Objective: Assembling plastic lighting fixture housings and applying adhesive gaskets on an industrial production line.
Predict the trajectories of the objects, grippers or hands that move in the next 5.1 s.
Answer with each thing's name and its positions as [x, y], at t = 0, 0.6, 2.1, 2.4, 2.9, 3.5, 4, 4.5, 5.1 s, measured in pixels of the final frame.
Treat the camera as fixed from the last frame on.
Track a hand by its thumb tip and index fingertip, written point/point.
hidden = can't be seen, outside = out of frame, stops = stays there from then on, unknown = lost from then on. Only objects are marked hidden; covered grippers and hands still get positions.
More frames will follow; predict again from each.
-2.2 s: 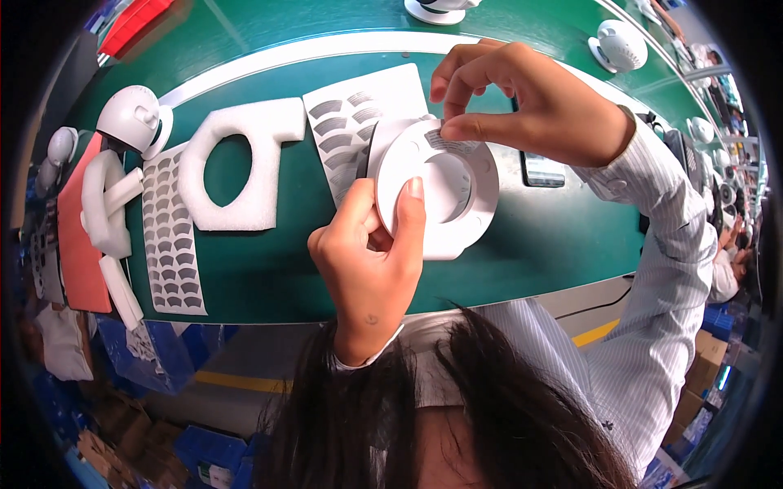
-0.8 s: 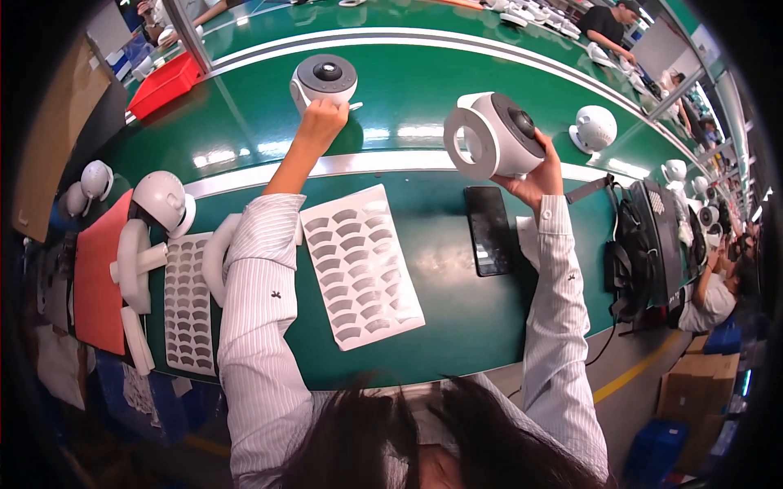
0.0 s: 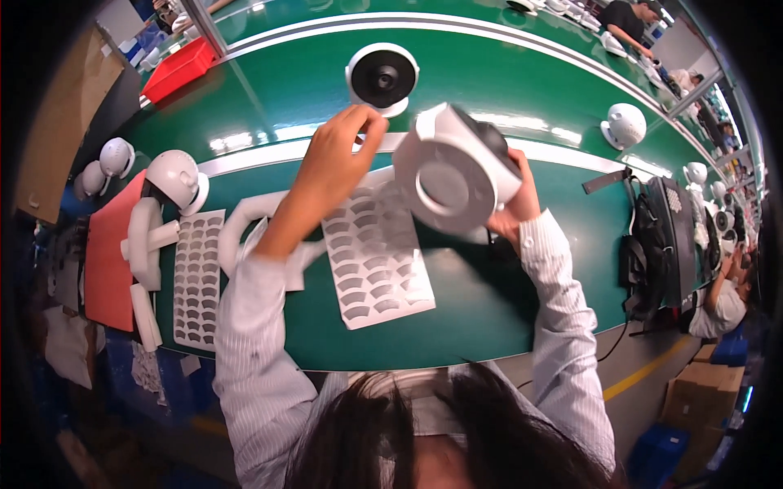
white dome housing with ring base: [455, 166] [359, 303] [342, 292] [342, 292] [342, 292] [341, 291] [341, 288] stops
wide sheet of gray stickers: [377, 254] [362, 229] [358, 237] [355, 236] [362, 233] [360, 234] [352, 234] [360, 234] [347, 231]
left hand: [391, 143]/[376, 137] [366, 334]/[355, 327] [363, 330]/[347, 327] unknown
right hand: [507, 144]/[459, 142] [375, 196]/[368, 186] [343, 203]/[340, 196] [343, 199]/[343, 193] [341, 196]/[342, 192] [346, 197]/[343, 190] [344, 200]/[342, 196] [348, 206]/[348, 195] [340, 194]/[335, 190]

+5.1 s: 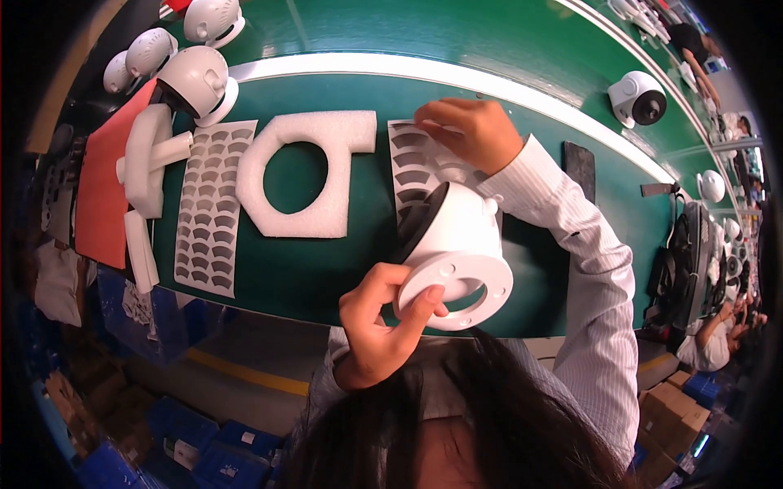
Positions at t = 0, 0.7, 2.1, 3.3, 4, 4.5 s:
white dome housing with ring base: [454, 249] [482, 242] [491, 229] [492, 237] [523, 245] [524, 27]
wide sheet of gray stickers: [422, 169] [437, 127] stops
curved gray sticker: hidden [426, 71] [475, 173] [481, 176] [483, 192] hidden
left hand: [440, 285]/[424, 285] [435, 226]/[420, 232] [442, 208]/[426, 219] [446, 208]/[431, 221] [444, 220]/[436, 221] [423, 136]/[420, 109]
right hand: [429, 125]/[424, 119] [443, 77]/[444, 66] [497, 181]/[503, 174] [487, 177]/[496, 163] [530, 180]/[486, 138] [521, 43]/outside

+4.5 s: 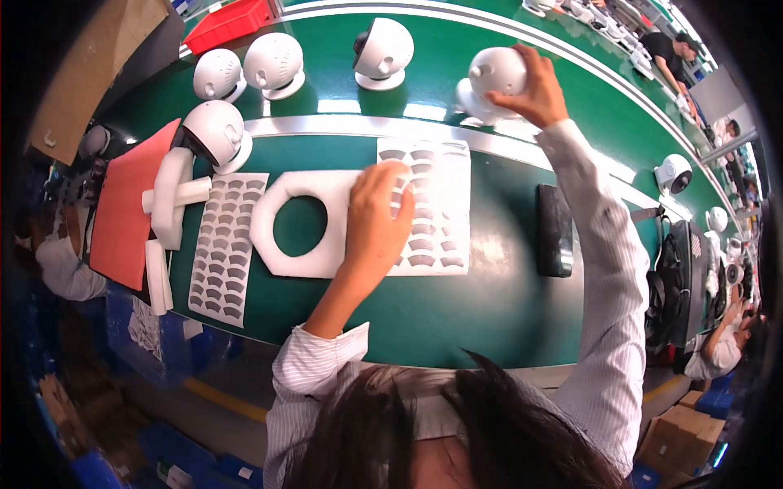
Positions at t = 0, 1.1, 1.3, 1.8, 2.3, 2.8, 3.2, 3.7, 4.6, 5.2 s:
white dome housing with ring base: [495, 83] [634, 164] stops
white dome housing with ring base: [383, 53] [391, 224] [399, 248] [401, 238] [414, 241] [423, 244] [424, 245] [429, 245] [425, 245] [438, 255]
curved gray sticker: hidden hidden hidden hidden hidden hidden hidden hidden [431, 161] [443, 222]
left hand: [409, 192]/[405, 169] [394, 258]/[374, 219] [405, 308]/[401, 290] [394, 281]/[389, 280] [415, 296]/[408, 289] [417, 298]/[408, 292] [420, 301]/[410, 293] [418, 296]/[409, 292] [407, 278]/[400, 278] [410, 256]/[414, 236]
right hand: [495, 98]/[511, 53] [477, 271]/[432, 183] [469, 230]/[437, 190] [429, 174]/[426, 153] [429, 174]/[429, 163] [450, 176]/[448, 169] [441, 174]/[439, 171] [441, 175]/[440, 168] [440, 162]/[440, 152] [463, 213]/[470, 208]

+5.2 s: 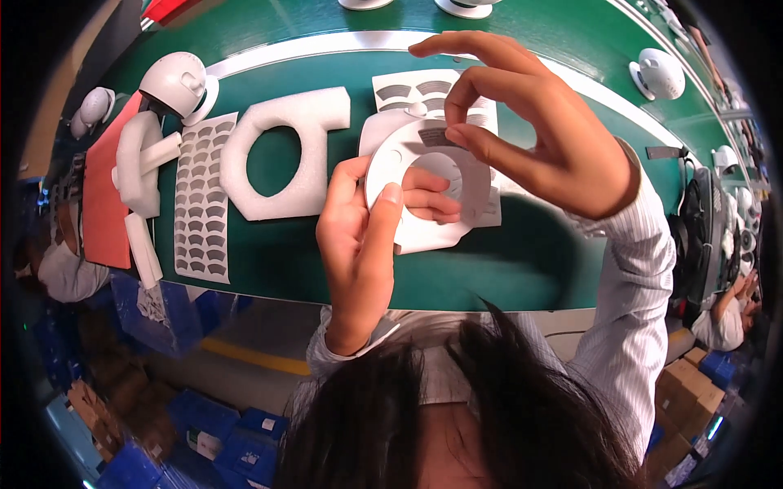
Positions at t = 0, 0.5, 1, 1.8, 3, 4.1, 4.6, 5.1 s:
white dome housing with ring base: [425, 181] [422, 180] [421, 179] [372, 116] [630, 48] stops
white dome housing with ring base: [365, 4] [365, 4] [365, 4] [365, 4] [566, 48] [450, 191] [445, 195] [445, 196]
wide sheet of gray stickers: [422, 100] [422, 100] [422, 100] [422, 100] [422, 100] [411, 115] [425, 113] [424, 116]
left hand: [396, 184]/[402, 158] [403, 181]/[412, 157] [403, 185]/[410, 163] [245, 173]/[239, 145] [450, 171]/[441, 126] [437, 209]/[411, 215] [425, 220]/[400, 221] [426, 221]/[400, 221]
right hand: [465, 124]/[475, 118] [450, 128]/[461, 116] [449, 132]/[481, 111] [499, 136]/[418, 13] [615, 31]/[574, 32] [459, 100]/[445, 69] [467, 107]/[462, 82] [473, 99]/[472, 86]

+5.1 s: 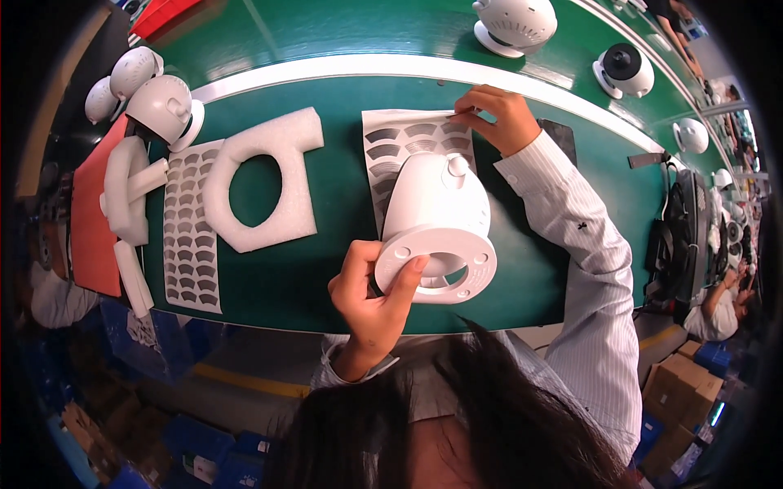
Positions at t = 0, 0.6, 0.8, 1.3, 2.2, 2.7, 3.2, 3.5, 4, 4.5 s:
white dome housing with ring base: [437, 227] [433, 222] [436, 213] [449, 209] [477, 204] [475, 197] [499, 7] outside [574, 36] [574, 36]
white dome housing with ring base: [136, 71] [136, 71] [136, 71] [136, 71] [136, 71] [136, 71] [136, 71] [136, 71] [213, 13] [337, 83]
wide sheet of gray stickers: [414, 144] [408, 136] [405, 128] [403, 142] [403, 142] [403, 142] [425, 176] [425, 182] [428, 218] [398, 206]
curved gray sticker: hidden [455, 122] [449, 114] [489, 78] [481, 156] [483, 163] hidden hidden hidden hidden
left hand: [419, 254]/[393, 255] [418, 239]/[394, 249] [417, 222]/[402, 225] [424, 204]/[420, 202] [461, 198]/[452, 190] [439, 203]/[440, 193] [433, 209]/[425, 173] [431, 216]/[426, 191] [436, 218]/[426, 209] [337, 189]/[293, 146]
right hand: [460, 122]/[460, 109] [467, 119]/[463, 109] [460, 111]/[458, 104] [492, 84]/[492, 77] [488, 158]/[500, 145] [524, 168]/[509, 141] [491, 42]/outside [487, 17]/outside [255, 20]/[195, 32] [447, 130]/[398, 42]

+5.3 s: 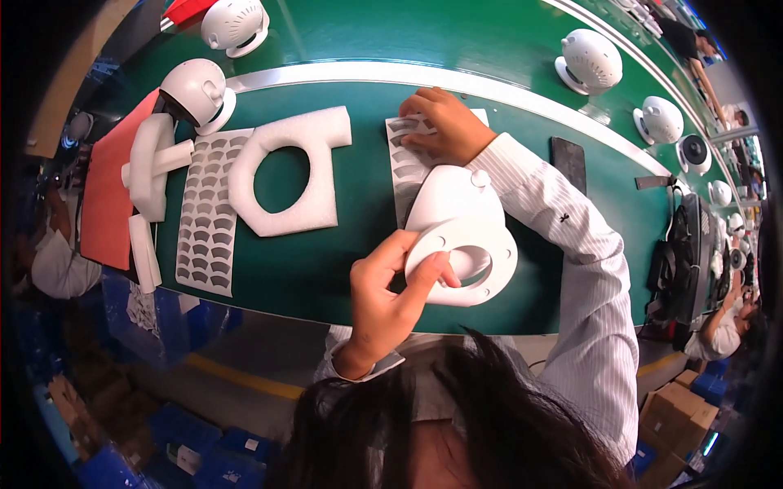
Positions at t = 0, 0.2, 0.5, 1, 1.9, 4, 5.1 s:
white dome housing with ring base: [460, 235] [454, 231] [458, 230] [456, 221] [451, 184] [492, 168] [485, 158]
wide sheet of gray stickers: [418, 165] [417, 164] [420, 165] [417, 161] [420, 127] stops
curved gray sticker: [400, 125] [403, 135] [410, 141] [412, 129] [474, 121] [485, 146] [470, 136]
left hand: [439, 255]/[437, 253] [435, 257]/[433, 256] [441, 258]/[438, 256] [441, 252]/[439, 252] [439, 185]/[440, 194] [470, 172]/[465, 176] [457, 155]/[454, 160]
right hand: [408, 136]/[405, 116] [414, 131]/[415, 118] [425, 138]/[423, 123] [423, 127]/[422, 119] [501, 116]/[500, 113] [505, 146]/[523, 132] [499, 151]/[496, 132]

